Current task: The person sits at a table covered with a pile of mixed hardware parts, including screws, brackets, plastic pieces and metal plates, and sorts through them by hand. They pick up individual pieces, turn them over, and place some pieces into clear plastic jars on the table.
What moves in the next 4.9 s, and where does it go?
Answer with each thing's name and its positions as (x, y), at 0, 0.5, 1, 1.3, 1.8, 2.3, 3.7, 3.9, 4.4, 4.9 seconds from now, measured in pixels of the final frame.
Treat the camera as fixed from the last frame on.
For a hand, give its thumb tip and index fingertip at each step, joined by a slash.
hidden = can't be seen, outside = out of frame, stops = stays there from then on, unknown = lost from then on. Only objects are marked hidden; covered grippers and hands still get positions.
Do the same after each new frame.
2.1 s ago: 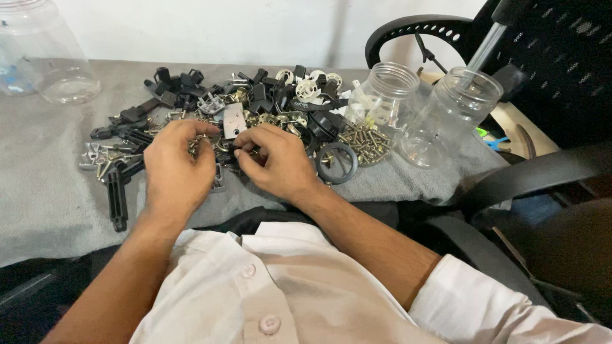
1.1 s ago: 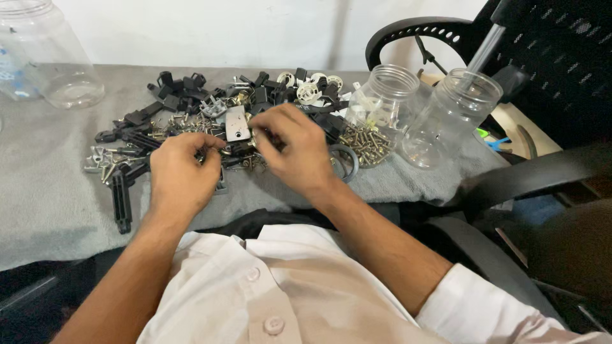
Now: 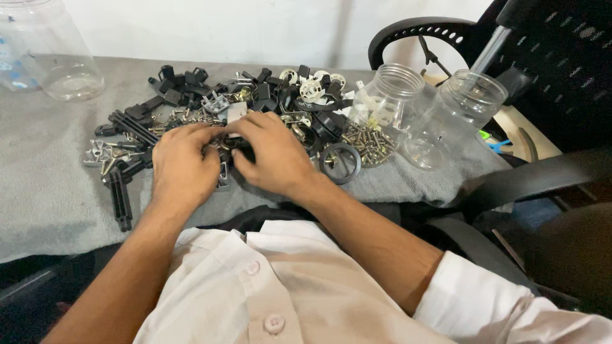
left hand: (210, 149)/(221, 130) (214, 147)/(212, 127) (208, 133)/(209, 120) (205, 127)/(205, 119) (205, 129)/(202, 127) (201, 128)/(202, 111) (189, 126)/(191, 118) (184, 117)/(189, 112) (233, 126)/(231, 121) (235, 137)/(239, 129)
right hand: (237, 152)/(230, 130) (236, 160)/(231, 144) (239, 157)/(234, 142) (244, 149)/(239, 135) (247, 146)/(243, 131) (248, 145)/(244, 130) (248, 146)/(244, 131) (247, 145)/(244, 131) (241, 146)/(244, 131) (245, 141)/(244, 130)

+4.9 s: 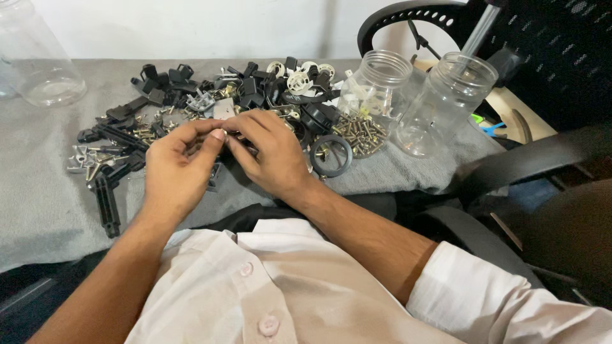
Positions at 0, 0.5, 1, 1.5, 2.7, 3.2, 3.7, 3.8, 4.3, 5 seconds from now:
long black plastic bar: (121, 138) (121, 138) (121, 138) (121, 138) (121, 138) (121, 138) (107, 111) (110, 108) (111, 110) (103, 119)
left hand: (219, 135)/(223, 126) (226, 146)/(225, 125) (226, 145)/(222, 131) (227, 148)/(223, 139) (153, 118)/(146, 111) (178, 159)/(183, 145) (149, 143)/(155, 139) (157, 144)/(162, 130) (162, 140)/(159, 128) (156, 129)/(150, 125)
right hand: (229, 139)/(227, 128) (229, 135)/(227, 117) (229, 139)/(228, 125) (231, 141)/(227, 124) (357, 37)/(360, 28) (233, 148)/(215, 140) (236, 152)/(222, 144) (236, 151)/(222, 144) (231, 150)/(217, 144) (228, 148)/(214, 143)

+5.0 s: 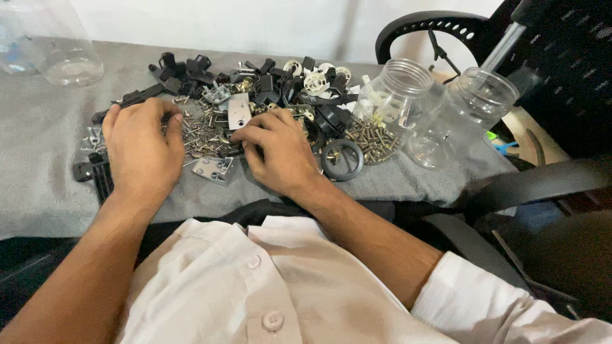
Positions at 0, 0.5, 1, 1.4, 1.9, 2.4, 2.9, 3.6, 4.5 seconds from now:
small metal screw: hidden (226, 127) (230, 133) (232, 136) (229, 134) (360, 30) hidden hidden hidden
left hand: (179, 118)/(174, 113) (220, 127)/(212, 114) (222, 132)/(221, 131) (224, 136)/(222, 135) (227, 139)/(226, 129) (218, 134)/(218, 126) (211, 132)/(212, 124) (165, 119)/(156, 113) (159, 134)/(155, 126)
right hand: (247, 144)/(235, 138) (231, 136)/(228, 119) (234, 140)/(234, 127) (235, 143)/(238, 130) (234, 135)/(231, 121) (359, 32)/(362, 28) (398, 58)/(397, 54) (237, 136)/(232, 133) (247, 134)/(240, 130)

